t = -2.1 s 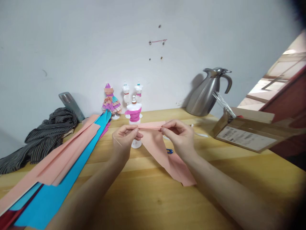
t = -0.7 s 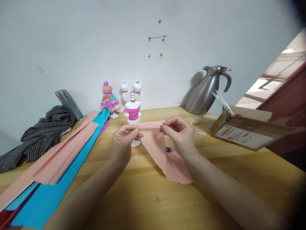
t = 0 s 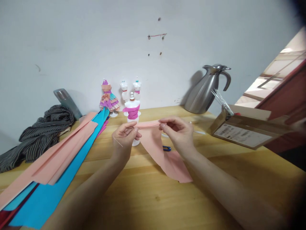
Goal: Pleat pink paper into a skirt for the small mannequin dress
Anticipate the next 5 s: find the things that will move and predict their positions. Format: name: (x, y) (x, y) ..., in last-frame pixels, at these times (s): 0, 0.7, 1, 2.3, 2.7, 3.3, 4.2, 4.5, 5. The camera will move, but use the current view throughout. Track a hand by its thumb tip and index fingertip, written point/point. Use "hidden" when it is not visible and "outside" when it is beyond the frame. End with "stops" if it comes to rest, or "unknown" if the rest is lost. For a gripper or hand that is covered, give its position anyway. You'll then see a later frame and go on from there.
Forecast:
left hand: (139, 128)/(137, 123) (138, 127)/(137, 124) (137, 127)/(136, 124) (137, 127)/(136, 126) (136, 127)/(136, 126) (137, 129)/(137, 127) (135, 125)/(135, 121) (135, 127)/(137, 125) (130, 133)/(131, 131)
right hand: (161, 124)/(160, 122) (160, 123)/(157, 123) (159, 124)/(157, 124) (158, 124)/(160, 126) (160, 126)/(162, 128) (162, 125)/(165, 127) (159, 125)/(156, 122) (160, 124)/(157, 123) (155, 128)/(153, 131)

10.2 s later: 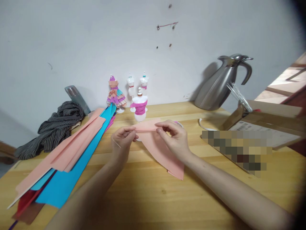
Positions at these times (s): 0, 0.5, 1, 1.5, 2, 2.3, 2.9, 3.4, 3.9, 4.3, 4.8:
pink paper strip: (157, 145) (157, 145) (156, 145) (156, 145) (156, 146) (153, 150) (154, 153) (150, 144) stops
left hand: (136, 132)/(136, 129) (135, 131)/(135, 129) (135, 130)/(135, 126) (135, 131)/(136, 129) (136, 132)/(135, 131) (138, 147)/(137, 146) (137, 150)/(137, 149) (134, 132)/(135, 127) (134, 132)/(136, 129) stops
right hand: (159, 129)/(155, 127) (158, 129)/(155, 129) (161, 129)/(157, 132) (159, 129)/(158, 130) (155, 131)/(157, 132) (157, 146)/(159, 148) (160, 150)/(162, 153) (162, 132)/(164, 135) (161, 132)/(160, 129) stops

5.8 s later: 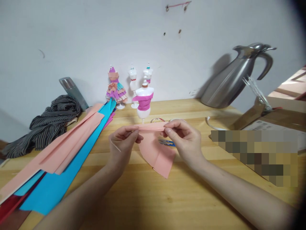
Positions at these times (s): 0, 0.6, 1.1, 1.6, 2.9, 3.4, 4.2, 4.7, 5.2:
right hand: (165, 128)/(166, 130) (166, 129)/(166, 130) (166, 130)/(164, 127) (164, 130)/(161, 127) (166, 130)/(163, 127) (164, 130)/(162, 126) (163, 131)/(163, 129) (163, 131)/(164, 134) (164, 129)/(165, 132)

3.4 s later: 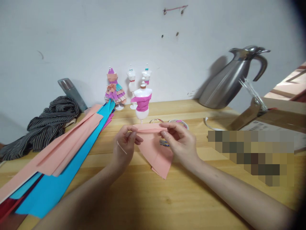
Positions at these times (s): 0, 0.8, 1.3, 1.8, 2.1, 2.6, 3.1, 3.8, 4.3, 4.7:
right hand: (163, 131)/(160, 127) (162, 132)/(162, 130) (162, 132)/(162, 135) (162, 130)/(163, 133) (163, 130)/(164, 132) (163, 130)/(163, 129) (163, 130)/(161, 127) (162, 129)/(161, 131) (162, 131)/(161, 131) (162, 130)/(159, 127)

